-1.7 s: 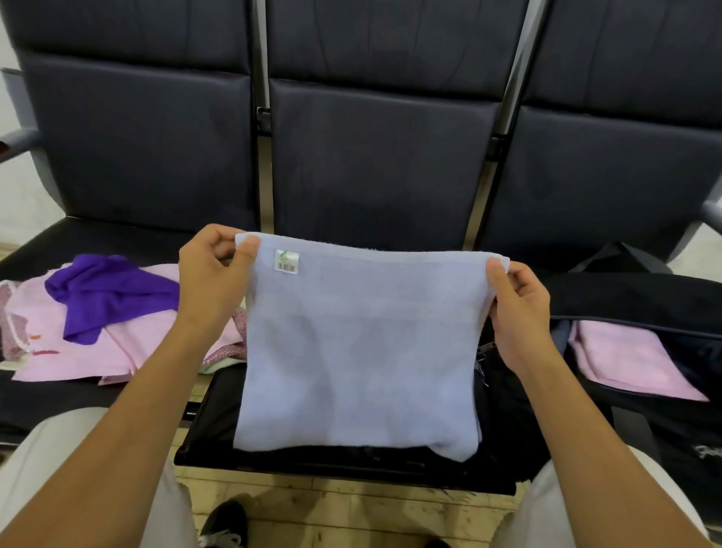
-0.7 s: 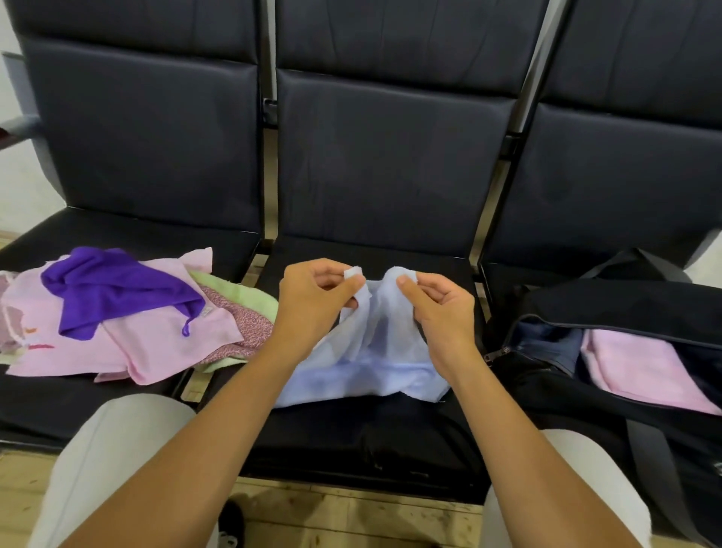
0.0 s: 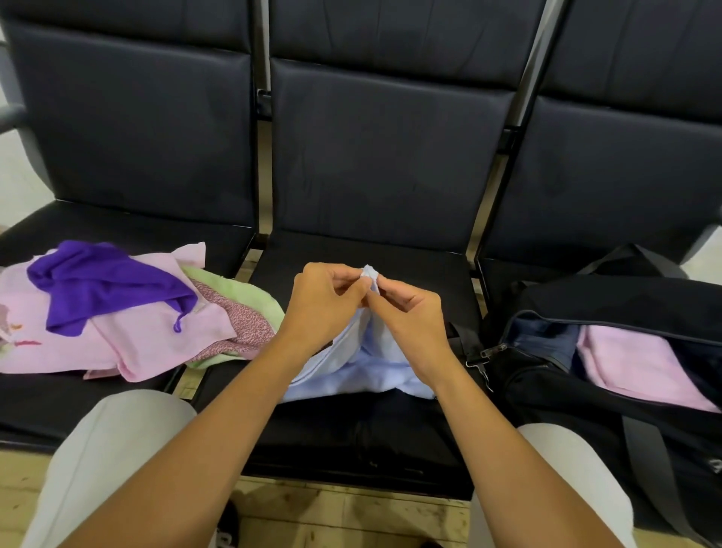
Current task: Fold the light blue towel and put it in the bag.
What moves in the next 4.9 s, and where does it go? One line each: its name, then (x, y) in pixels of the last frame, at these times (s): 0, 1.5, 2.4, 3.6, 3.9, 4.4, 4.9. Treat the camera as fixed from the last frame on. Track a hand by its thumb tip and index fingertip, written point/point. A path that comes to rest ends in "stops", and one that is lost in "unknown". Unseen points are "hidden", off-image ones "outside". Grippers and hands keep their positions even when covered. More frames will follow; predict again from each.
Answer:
light blue towel: (367, 356) (382, 317) (387, 313) (411, 352) (430, 337) (414, 363) (396, 337)
left hand: (366, 277)/(370, 271) (362, 259)/(353, 253) (353, 232)/(352, 229) (345, 245)/(369, 252) (403, 306)/(400, 287) (398, 304)/(404, 304) (371, 292)/(373, 291)
right hand: (371, 293)/(368, 275) (451, 284)/(446, 272) (452, 268)/(438, 265) (455, 276)/(431, 271) (493, 318)/(475, 336) (463, 284)/(448, 299) (437, 293)/(429, 294)

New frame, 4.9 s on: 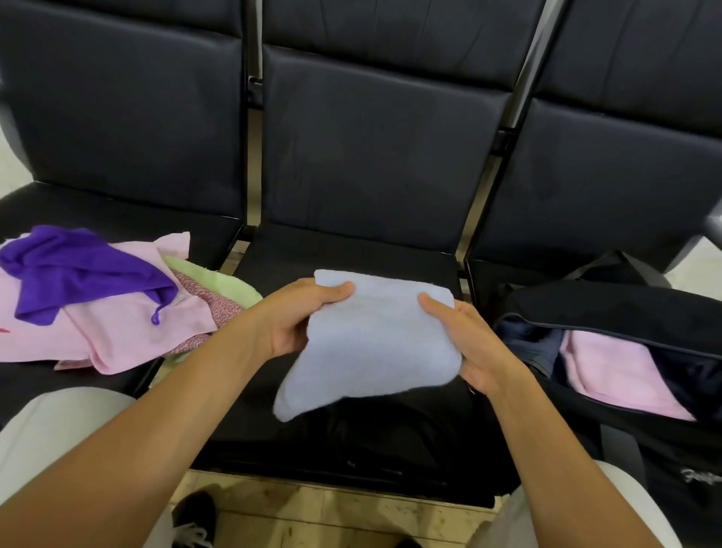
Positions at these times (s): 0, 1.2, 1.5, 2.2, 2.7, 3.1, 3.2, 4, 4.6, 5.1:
light blue towel: (378, 337) (378, 346) (375, 337) (396, 322) (379, 312) (376, 305) (375, 301) (355, 301) (359, 305) (367, 307)
left hand: (354, 290)/(356, 290) (344, 292)/(347, 291) (341, 296)/(340, 285) (332, 285)/(358, 301) (332, 262)/(346, 245) (321, 248)/(325, 236) (319, 247)/(327, 231) (314, 244)/(319, 230) (308, 250)/(315, 227) (314, 246)/(315, 237)
right hand: (421, 294)/(413, 294) (426, 299)/(415, 298) (423, 300)/(414, 291) (431, 309)/(424, 296) (437, 288)/(436, 275) (435, 285)/(432, 270) (439, 285)/(429, 270) (425, 298)/(425, 278) (421, 294)/(416, 279) (428, 287)/(411, 276)

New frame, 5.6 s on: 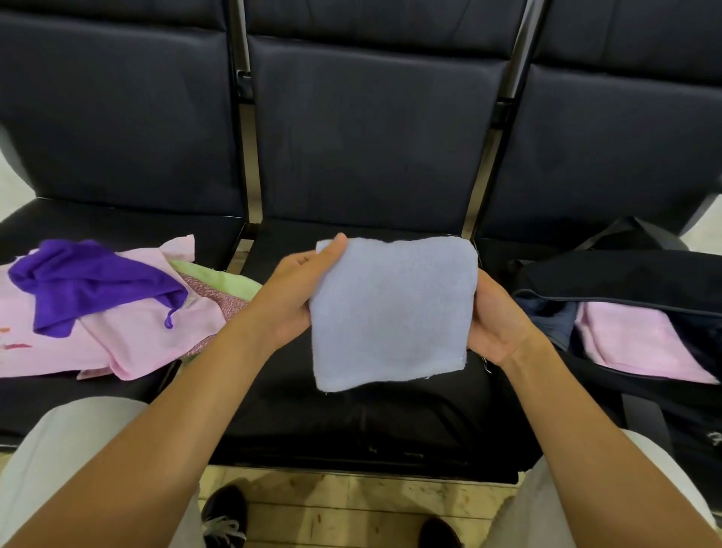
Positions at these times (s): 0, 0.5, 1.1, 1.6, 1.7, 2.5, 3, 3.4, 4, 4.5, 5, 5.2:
light blue towel: (393, 311) (412, 312) (381, 316) (387, 303) (389, 302) (434, 322) (577, 359) (621, 357) (621, 338) (616, 343) stops
left hand: (344, 242)/(358, 252) (373, 279)/(381, 265) (346, 264)/(345, 270) (345, 255)/(349, 249) (345, 255)/(349, 247) (397, 326)/(404, 268) (566, 340)/(557, 294) (606, 340)/(618, 322) (608, 324)/(614, 279) (608, 329)/(598, 289) (603, 322)/(605, 285) (637, 346)/(610, 286)
right hand: (445, 262)/(425, 265) (458, 265)/(455, 271) (457, 261)/(413, 276) (434, 263)/(422, 261) (436, 260)/(425, 256) (484, 280)/(484, 265) (642, 336)/(624, 343) (684, 340)/(669, 352) (694, 326)/(679, 316) (680, 327)/(683, 335) (700, 339)/(704, 326) (684, 346)/(696, 344)

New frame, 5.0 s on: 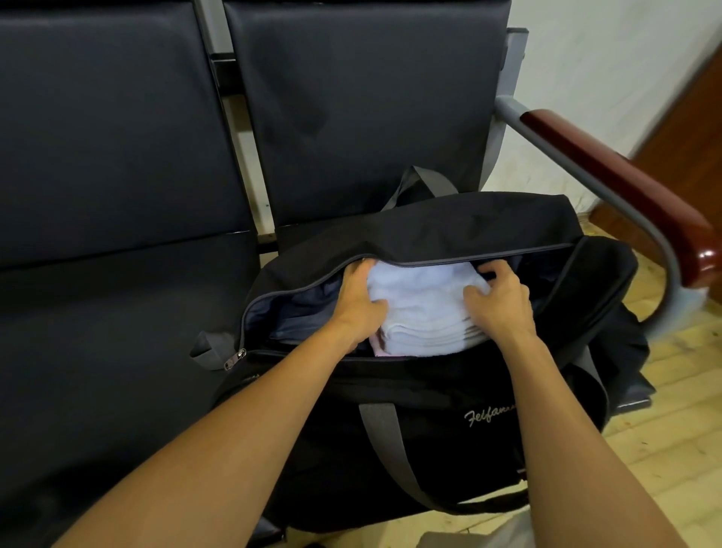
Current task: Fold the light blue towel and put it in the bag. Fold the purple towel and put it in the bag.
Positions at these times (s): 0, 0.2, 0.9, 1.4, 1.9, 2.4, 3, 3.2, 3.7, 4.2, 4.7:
left hand: (377, 299)/(375, 255) (409, 320)/(379, 256) (399, 387)/(389, 317) (256, 312)/(259, 322) (17, 355)/(41, 367) outside outside outside outside outside outside
right hand: (473, 289)/(480, 272) (466, 299)/(485, 291) (482, 351)/(504, 313) (334, 313)/(344, 310) (85, 329)/(88, 340) outside outside outside outside outside outside

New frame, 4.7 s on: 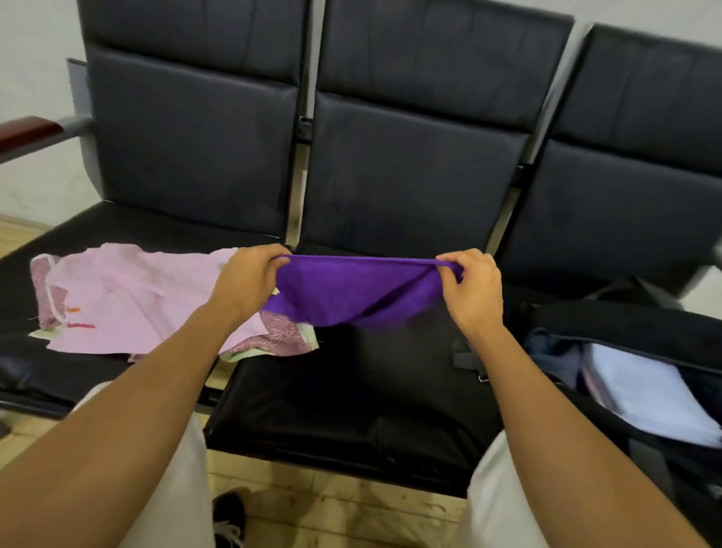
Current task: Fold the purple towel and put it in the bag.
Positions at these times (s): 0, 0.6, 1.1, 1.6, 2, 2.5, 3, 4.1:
purple towel: (359, 289) (411, 332) (410, 331) (405, 320) (391, 327) (397, 317) (395, 318) (402, 335)
left hand: (280, 254)/(289, 257) (318, 261)/(330, 263) (325, 266)/(334, 267) (328, 252)/(335, 249) (320, 248)/(328, 246) (316, 248)/(322, 253) (316, 250)/(320, 257) (320, 263)/(325, 276)
right hand: (445, 264)/(438, 258) (503, 320)/(521, 301) (507, 308)/(529, 318) (504, 292)/(521, 297) (477, 312)/(476, 302) (495, 296)/(495, 293) (498, 293)/(489, 294) (513, 283)/(510, 294)

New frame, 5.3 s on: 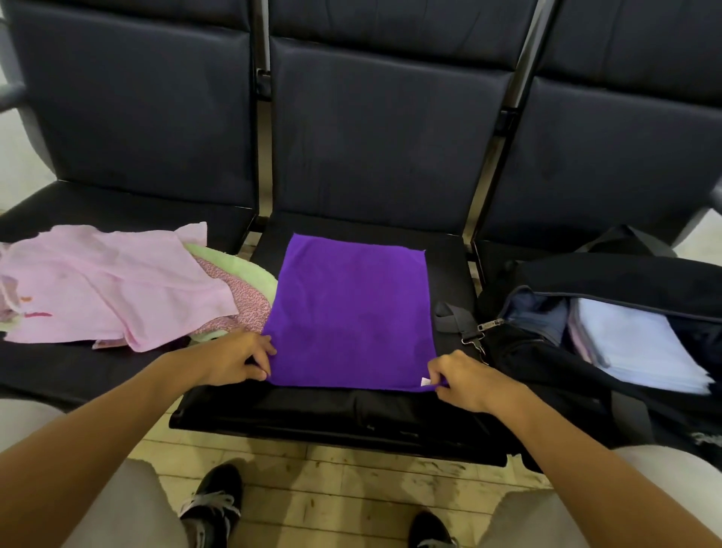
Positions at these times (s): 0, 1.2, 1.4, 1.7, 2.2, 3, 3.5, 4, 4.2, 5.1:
purple towel: (352, 315) (351, 327) (351, 327) (351, 329) (350, 326) (351, 343) (350, 354) stops
left hand: (264, 376)/(276, 380) (300, 280)/(298, 256) (295, 272)/(295, 253) (299, 260)/(297, 264) (295, 254)/(296, 242) (284, 277)/(277, 279) (269, 326)/(264, 331) (263, 370)/(260, 371) (261, 379)/(263, 376) (254, 396)/(255, 398)
right hand: (443, 388)/(443, 390) (411, 288)/(417, 266) (413, 281)/(421, 261) (411, 278)/(411, 275) (421, 261)/(419, 258) (432, 301)/(432, 299) (432, 357)/(433, 357) (432, 394)/(436, 390) (431, 390)/(435, 388) (452, 403)/(442, 405)

